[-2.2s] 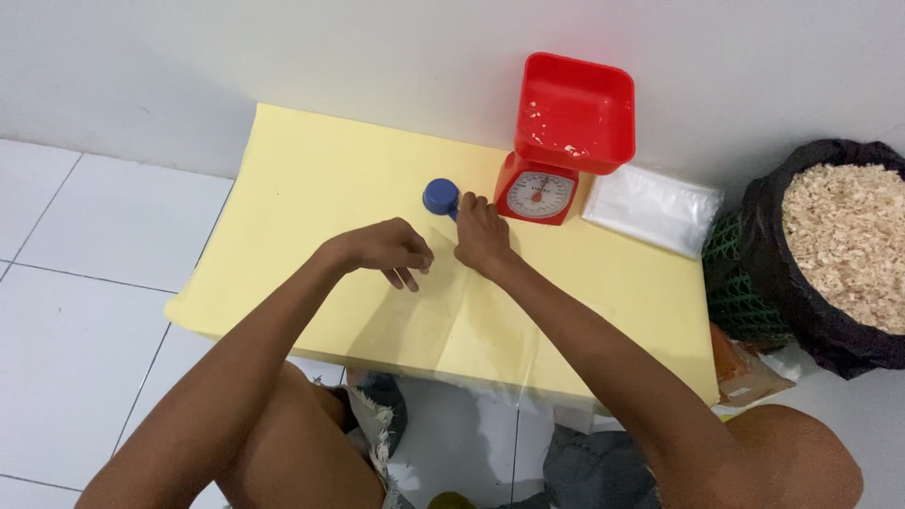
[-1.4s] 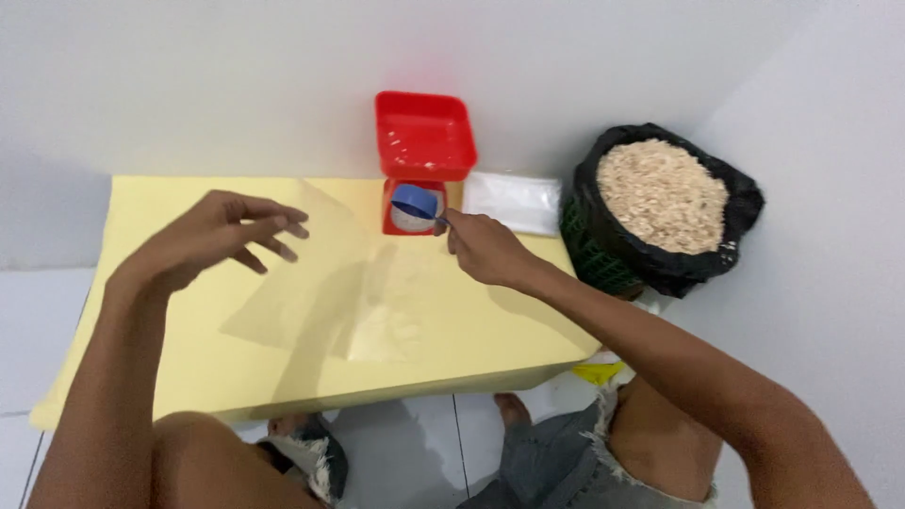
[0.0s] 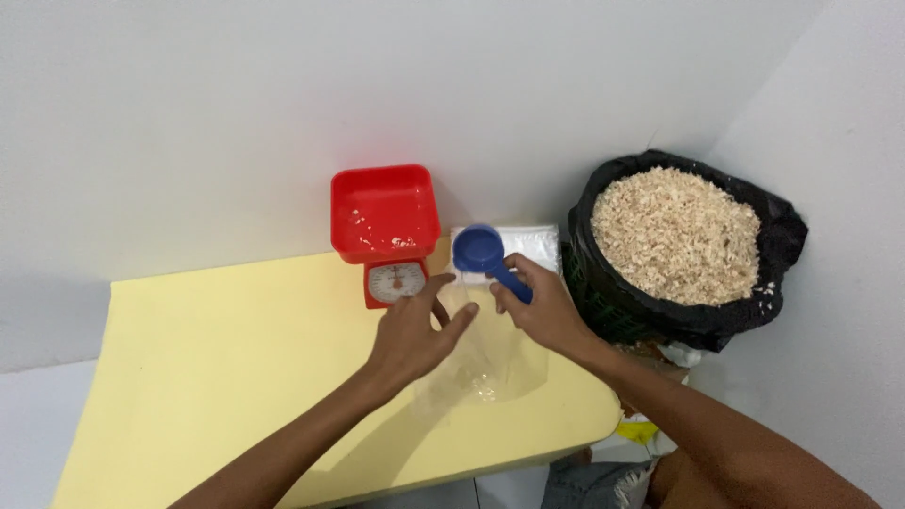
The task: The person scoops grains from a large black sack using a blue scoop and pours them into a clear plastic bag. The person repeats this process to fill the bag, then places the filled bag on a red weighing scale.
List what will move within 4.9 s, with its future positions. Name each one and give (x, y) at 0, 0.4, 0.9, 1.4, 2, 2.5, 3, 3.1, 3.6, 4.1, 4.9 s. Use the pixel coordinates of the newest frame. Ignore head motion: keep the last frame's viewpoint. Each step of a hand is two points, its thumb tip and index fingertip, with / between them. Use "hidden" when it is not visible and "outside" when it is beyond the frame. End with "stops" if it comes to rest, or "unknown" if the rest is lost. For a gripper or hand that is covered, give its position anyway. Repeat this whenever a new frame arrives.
blue plastic scoop: (489, 260) (484, 258) (670, 189) (762, 224) (722, 226) (708, 225) (709, 218) (707, 215) (722, 218) (727, 207) (572, 217)
clear plastic bag: (481, 346) (468, 351) (445, 353) (457, 356) (480, 334) (479, 330) (489, 319) (495, 313) (520, 318) (534, 308) (524, 297)
left hand: (475, 311)/(455, 281) (450, 299)/(467, 286) (462, 274)/(475, 261) (472, 287)/(484, 288) (507, 275)/(507, 275) (501, 271)/(511, 253) (512, 258)/(528, 245) (512, 262)/(524, 243) (542, 271)/(539, 245) (550, 270)/(555, 246) (529, 258)/(549, 260)
right hand: (494, 285)/(491, 281) (494, 279)/(491, 278) (684, 212)/(686, 212) (784, 222)/(777, 229) (747, 231)/(732, 229) (710, 229)/(703, 223) (744, 228)/(729, 226) (745, 231)/(730, 225) (751, 227)/(738, 222) (767, 232)/(751, 224) (621, 219)/(600, 215)

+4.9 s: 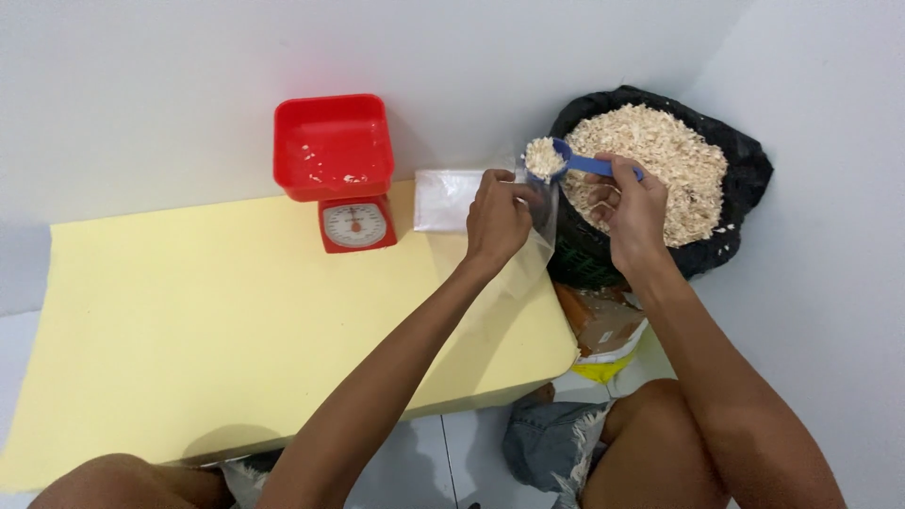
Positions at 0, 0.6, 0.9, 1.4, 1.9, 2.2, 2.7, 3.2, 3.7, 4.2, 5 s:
blue plastic scoop: (566, 161) (525, 195) (511, 201) (529, 171) (533, 176) (545, 176) (685, 158) (742, 143) (708, 167) (719, 167) (713, 152)
clear plastic bag: (512, 247) (501, 252) (492, 249) (490, 220) (518, 209) (531, 207) (468, 233) (470, 235) (468, 238) (464, 230) (464, 226)
left hand: (518, 206)/(539, 208) (498, 198)/(506, 174) (481, 197)/(487, 166) (452, 174)/(466, 133) (465, 161)/(478, 136) (505, 187)/(505, 134) (526, 202)/(532, 152) (530, 213)/(537, 168) (534, 220)/(534, 173) (532, 208)/(534, 158) (527, 209)/(533, 156)
right hand: (618, 164)/(596, 159) (547, 185)/(534, 182) (537, 186)/(524, 188) (566, 156)/(555, 165) (561, 154)/(547, 168) (556, 163)/(545, 163) (752, 126)/(719, 134) (777, 131)/(754, 135) (742, 163)/(712, 164) (765, 175)/(742, 169) (762, 181)/(738, 167)

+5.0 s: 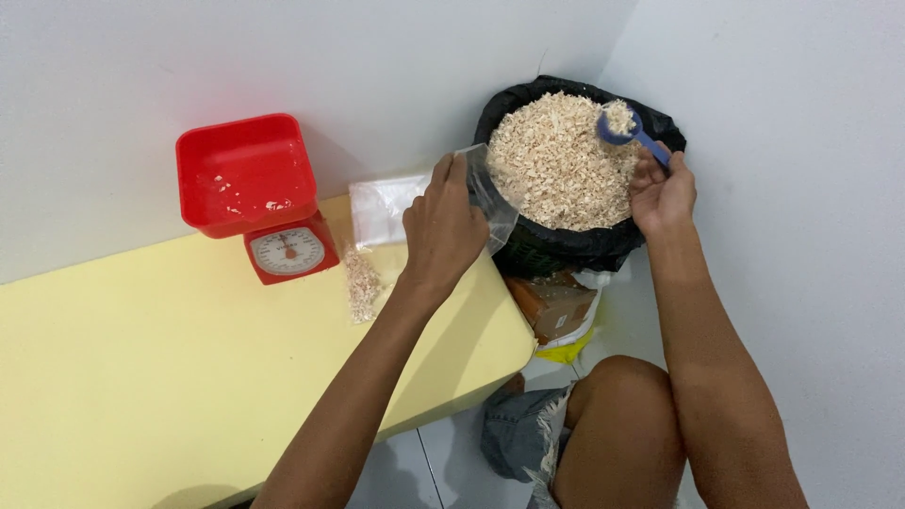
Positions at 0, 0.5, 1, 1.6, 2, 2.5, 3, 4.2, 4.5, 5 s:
blue plastic scoop: (633, 131) (604, 118) (468, 189) (461, 186) (607, 115) (658, 120) (627, 144) (636, 128) (639, 119) (502, 168)
clear plastic bag: (403, 240) (405, 240) (455, 241) (449, 240) (452, 234) (461, 232) (463, 231) (467, 222) (462, 222) (458, 223)
left hand: (463, 214)/(461, 160) (454, 211)/(450, 160) (441, 197)/(434, 147) (435, 189)/(429, 139) (437, 219)/(432, 167) (448, 227)/(444, 175) (453, 227)/(448, 174) (460, 218)/(456, 163) (459, 218)/(456, 164) (445, 208)/(439, 153)
right hand: (680, 154)/(657, 143) (666, 128)/(637, 125) (488, 168)/(471, 172) (486, 160)/(471, 172) (673, 100)/(642, 103) (689, 109)/(669, 112) (660, 137)/(639, 140) (682, 139)/(660, 135) (690, 134)/(666, 128) (552, 132)/(526, 141)

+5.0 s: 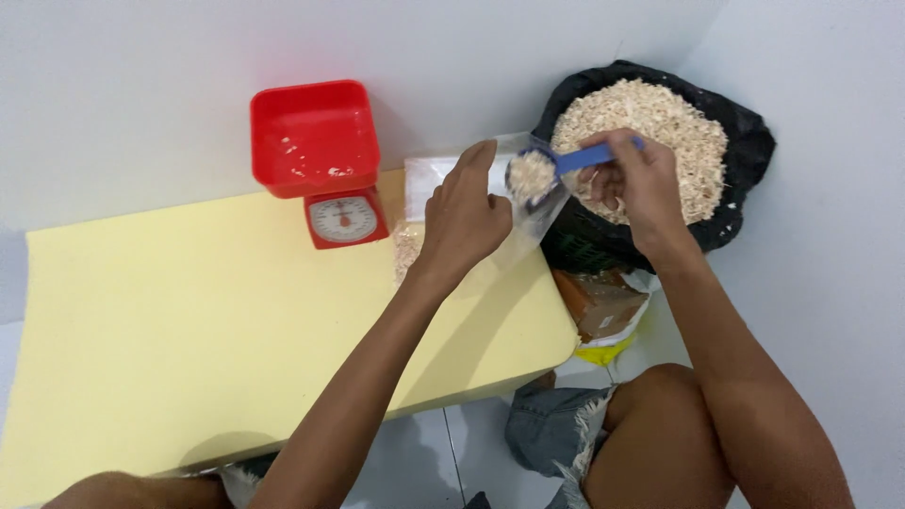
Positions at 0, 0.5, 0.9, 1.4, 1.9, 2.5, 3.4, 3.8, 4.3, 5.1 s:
blue plastic scoop: (554, 165) (512, 173) (512, 170) (527, 162) (661, 115) (701, 134) (672, 147) (699, 137) (708, 130) (567, 140)
clear plastic bag: (502, 219) (499, 222) (508, 207) (520, 198) (487, 205) (490, 210) (490, 214) (490, 213) (504, 199) (495, 200)
left hand: (490, 203)/(491, 144) (480, 190)/(477, 130) (477, 177)/(471, 110) (507, 161)/(488, 132) (474, 158)/(455, 134) (479, 155)/(471, 151) (488, 163)/(473, 172) (469, 185)/(468, 189) (501, 198)/(494, 207) (498, 195)/(496, 203)
right hand: (614, 132)/(585, 139) (545, 161)/(522, 156) (554, 145)/(523, 154) (561, 143)/(533, 149) (735, 101)/(698, 103) (722, 134)/(718, 135) (701, 143)/(677, 140) (750, 153)/(725, 147) (756, 155)/(732, 147) (646, 104)/(606, 118)

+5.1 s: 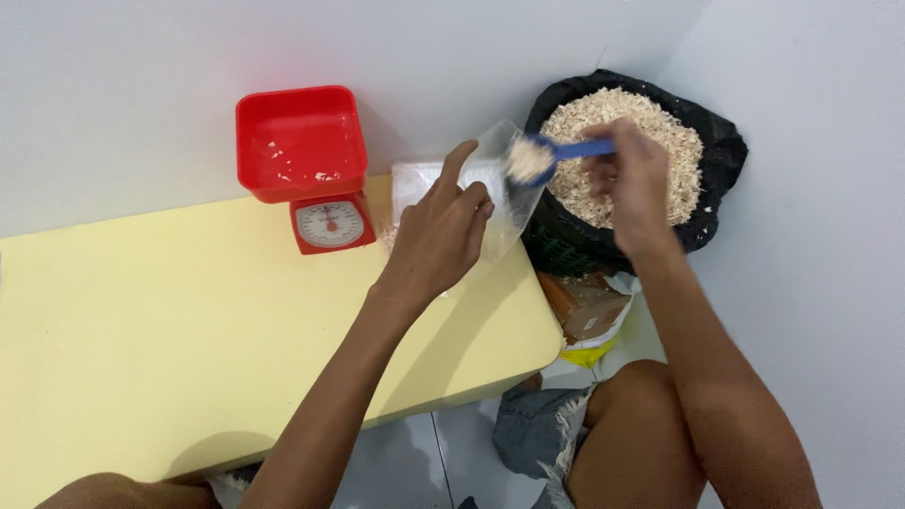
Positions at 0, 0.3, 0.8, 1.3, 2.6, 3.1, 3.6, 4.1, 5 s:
blue plastic scoop: (550, 153) (509, 180) (506, 175) (503, 160) (679, 149) (693, 148) (698, 144) (701, 143) (543, 176)
clear plastic bag: (481, 212) (476, 227) (471, 226) (475, 222) (490, 219) (499, 216) (500, 216) (499, 219) (483, 213)
left hand: (484, 208)/(482, 214) (471, 201)/(466, 208) (461, 196)/(458, 203) (467, 205)/(465, 209) (491, 239)/(494, 235) (497, 241)/(499, 241) (494, 237)/(499, 237) (488, 237)/(498, 230) (491, 233)/(489, 197)
right hand: (625, 118)/(588, 131) (520, 160)/(508, 172) (532, 152)/(512, 161) (534, 151)/(511, 147) (707, 137)/(680, 145) (757, 155)/(717, 150) (759, 156)/(722, 151) (764, 157)/(728, 150) (585, 145)/(566, 155)

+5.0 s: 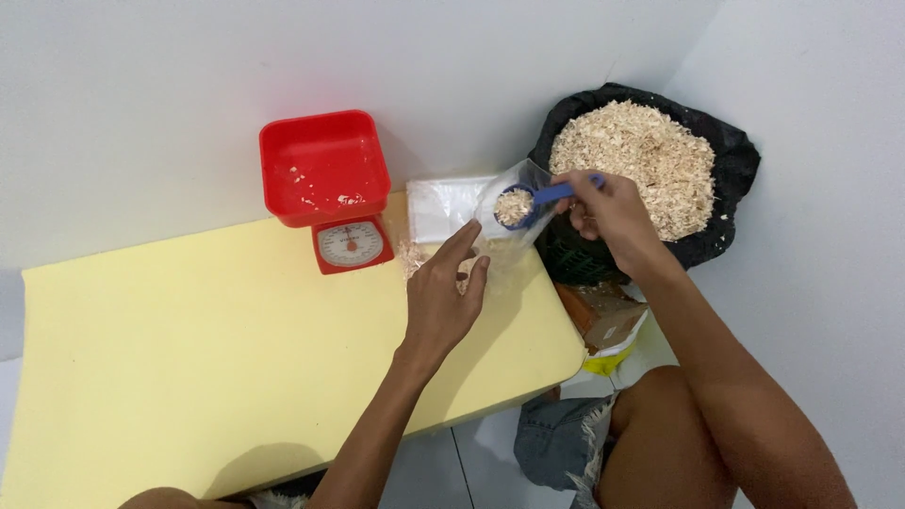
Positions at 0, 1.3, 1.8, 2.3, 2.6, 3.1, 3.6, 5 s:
blue plastic scoop: (533, 199) (675, 161) (671, 175) (686, 165) (691, 162) (691, 155) (586, 185) (644, 174)
clear plastic bag: (474, 240) (493, 239) (497, 242) (496, 241) (496, 241) (495, 242) (489, 239) (487, 231)
right hand: (573, 170)/(555, 178) (701, 147)/(684, 148) (693, 172)/(673, 171) (740, 176)/(711, 169) (741, 171)/(716, 166) (737, 172)/(715, 165) (633, 162)/(609, 167) (599, 192)/(612, 138)

